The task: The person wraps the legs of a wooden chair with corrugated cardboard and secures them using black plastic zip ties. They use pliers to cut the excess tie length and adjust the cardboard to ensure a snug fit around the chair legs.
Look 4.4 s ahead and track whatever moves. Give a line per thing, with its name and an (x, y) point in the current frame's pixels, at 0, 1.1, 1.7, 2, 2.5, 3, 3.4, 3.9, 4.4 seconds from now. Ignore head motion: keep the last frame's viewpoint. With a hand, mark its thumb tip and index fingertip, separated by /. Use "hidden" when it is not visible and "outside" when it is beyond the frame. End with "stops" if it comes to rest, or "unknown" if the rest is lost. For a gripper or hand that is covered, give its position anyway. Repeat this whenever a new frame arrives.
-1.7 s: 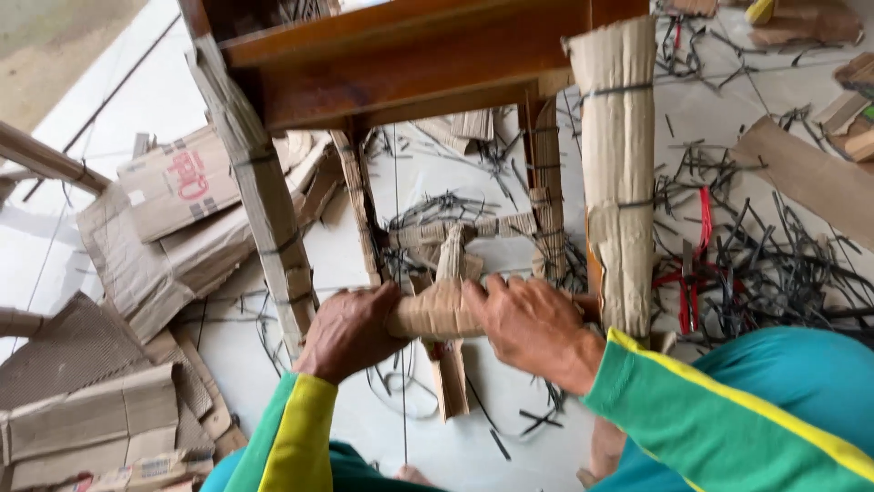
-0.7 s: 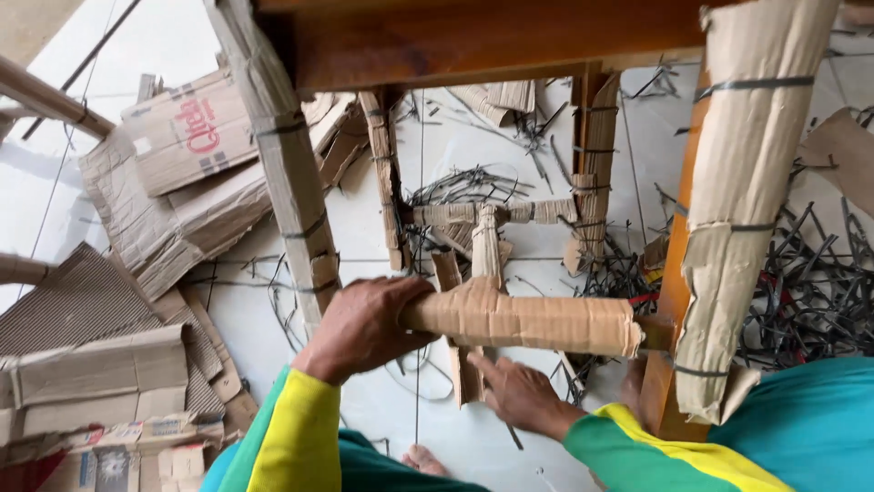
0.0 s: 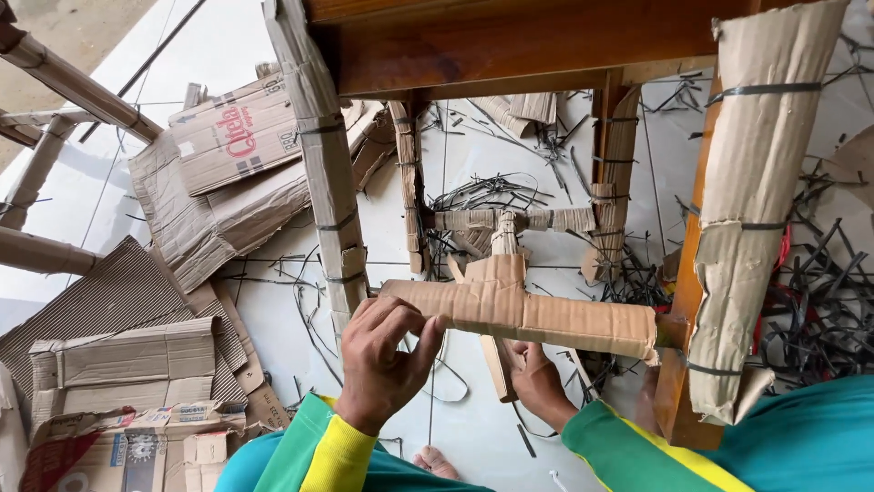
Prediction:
ribbed brown cardboard sleeve: (519, 313) (522, 318) (522, 318) (522, 318) (522, 318) (542, 325) (533, 316) (508, 316) (536, 321)
curled tan cardboard piece with printed patch: (492, 348) (517, 352) (511, 314) (517, 362) (513, 385) (494, 361) (478, 342) stops
left hand: (445, 315)/(423, 338) (372, 346)/(365, 311) (399, 318)/(364, 290) (355, 328)/(366, 340) (435, 351)/(389, 320) (579, 332)/(566, 296) (609, 316)/(620, 293) (613, 324)/(618, 297) (607, 341)/(603, 310)
right hand: (520, 369)/(516, 350) (627, 372)/(565, 402) (624, 352)/(574, 358) (588, 413)/(569, 389) (557, 421)/(559, 412) (544, 409)/(537, 397) (540, 419)/(535, 414) (607, 363)/(603, 301) (660, 345)/(654, 308)

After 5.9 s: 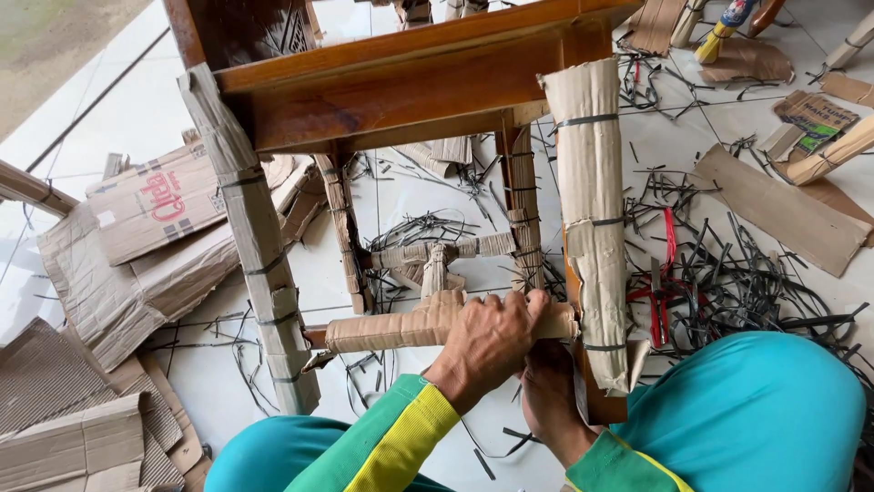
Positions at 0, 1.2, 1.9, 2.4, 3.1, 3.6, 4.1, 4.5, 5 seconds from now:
black tie strap: (508, 448) (508, 448) (508, 448) hidden hidden (485, 414) outside (465, 475) (454, 440)
left hand: (526, 319)/(535, 293) (524, 334)/(532, 290) (531, 324)/(532, 289) (516, 317)/(524, 286) (524, 321)/(531, 296) (518, 329)/(532, 301) (523, 332)/(530, 305) (529, 345)/(527, 305) (504, 312)/(507, 280)
right hand: (517, 361)/(514, 358) (534, 360)/(520, 344) outside outside (472, 434)/(478, 439) (480, 403)/(477, 388) outside (465, 463)/(455, 467) (484, 456)/(463, 433)

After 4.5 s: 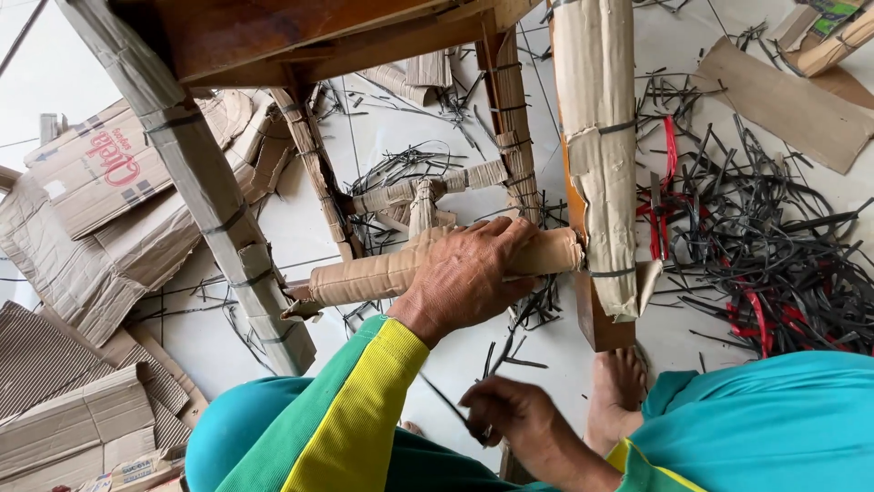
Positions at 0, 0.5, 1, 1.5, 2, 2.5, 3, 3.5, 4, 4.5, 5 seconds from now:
black tie strap: (474, 417) (460, 378) (466, 373) (463, 339) (483, 339) (488, 330) (490, 333) (493, 334) (490, 331) (490, 325) (493, 339)
left hand: (533, 281)/(529, 237) (504, 248)/(505, 211) (464, 275)/(455, 289) (458, 311)/(464, 322) (456, 307)/(462, 314) (487, 328)/(488, 322) (493, 325)/(494, 326) (495, 331)/(490, 334) (491, 329)/(486, 315) (491, 332)/(492, 316) (481, 330)/(483, 318)
right hand: (473, 404)/(463, 409) (491, 391)/(469, 371) (486, 366)/(484, 371) (469, 352)/(473, 359) (495, 331)/(489, 317) (493, 327)/(489, 327) (498, 323)/(498, 321) (499, 326)/(499, 330) (496, 325)/(496, 329) (497, 325)/(491, 322) (510, 314)/(495, 303)

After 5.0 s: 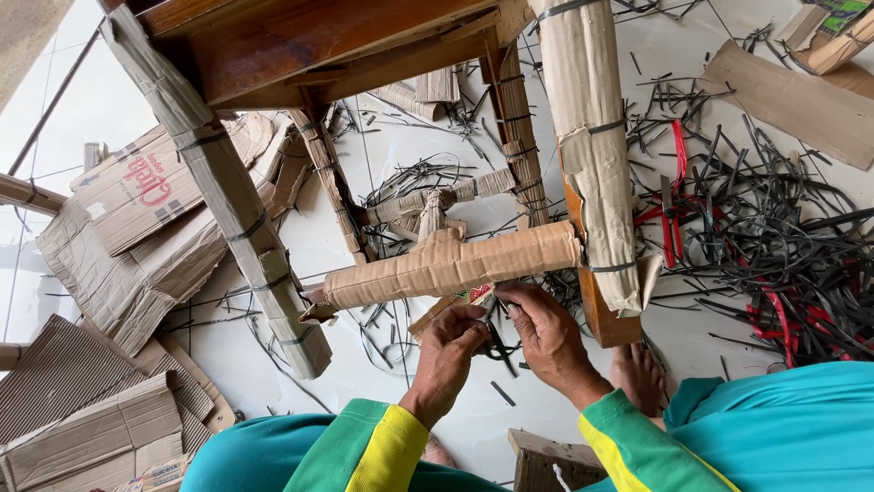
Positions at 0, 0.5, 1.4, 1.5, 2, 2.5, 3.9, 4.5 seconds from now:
black tie strap: (494, 335) (487, 343) (495, 342) (490, 342) (493, 340) (496, 334) (504, 338) (497, 361)
left hand: (483, 326)/(485, 315) (484, 322)/(493, 320) (490, 321)/(491, 315) (489, 320)/(490, 312) (481, 318)/(462, 297) (489, 320)/(477, 296) (482, 362)/(499, 365) (505, 353)/(507, 370)
right hand: (510, 310)/(495, 299) (501, 319)/(504, 320) (500, 308)/(497, 305) (498, 311)/(494, 304) (484, 329)/(507, 315) (506, 320)/(502, 311) (519, 304)/(511, 308) (509, 308)/(502, 313)

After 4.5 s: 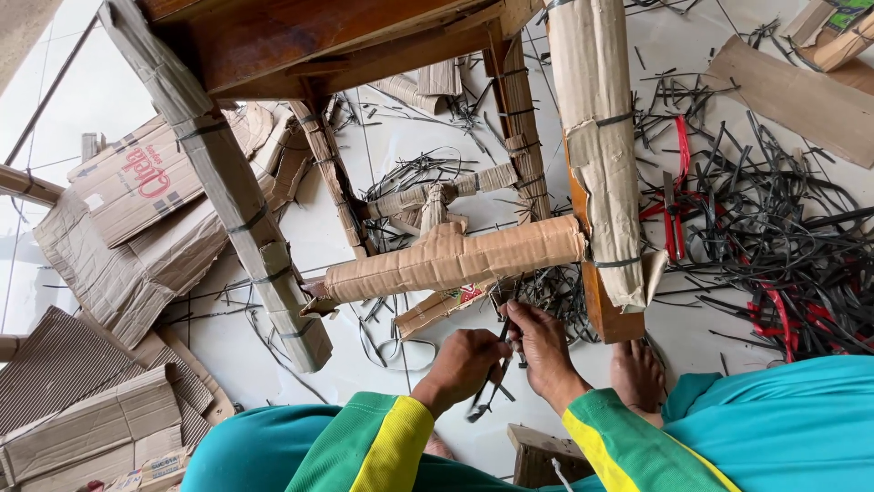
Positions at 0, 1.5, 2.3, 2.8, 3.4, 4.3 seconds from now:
black tie strap: (498, 358) (491, 340) (507, 320) (497, 322) (498, 345) (501, 348)
left hand: (507, 350)/(509, 367) (460, 314)/(464, 319) (505, 342)/(505, 341) (497, 334)/(497, 337) (497, 311)/(500, 310) (490, 328)/(494, 344)
right hand: (511, 305)/(503, 310) (487, 336)/(484, 343) (513, 302)/(498, 300) (492, 315)/(491, 324) (485, 325)/(481, 326) (496, 313)/(492, 315)

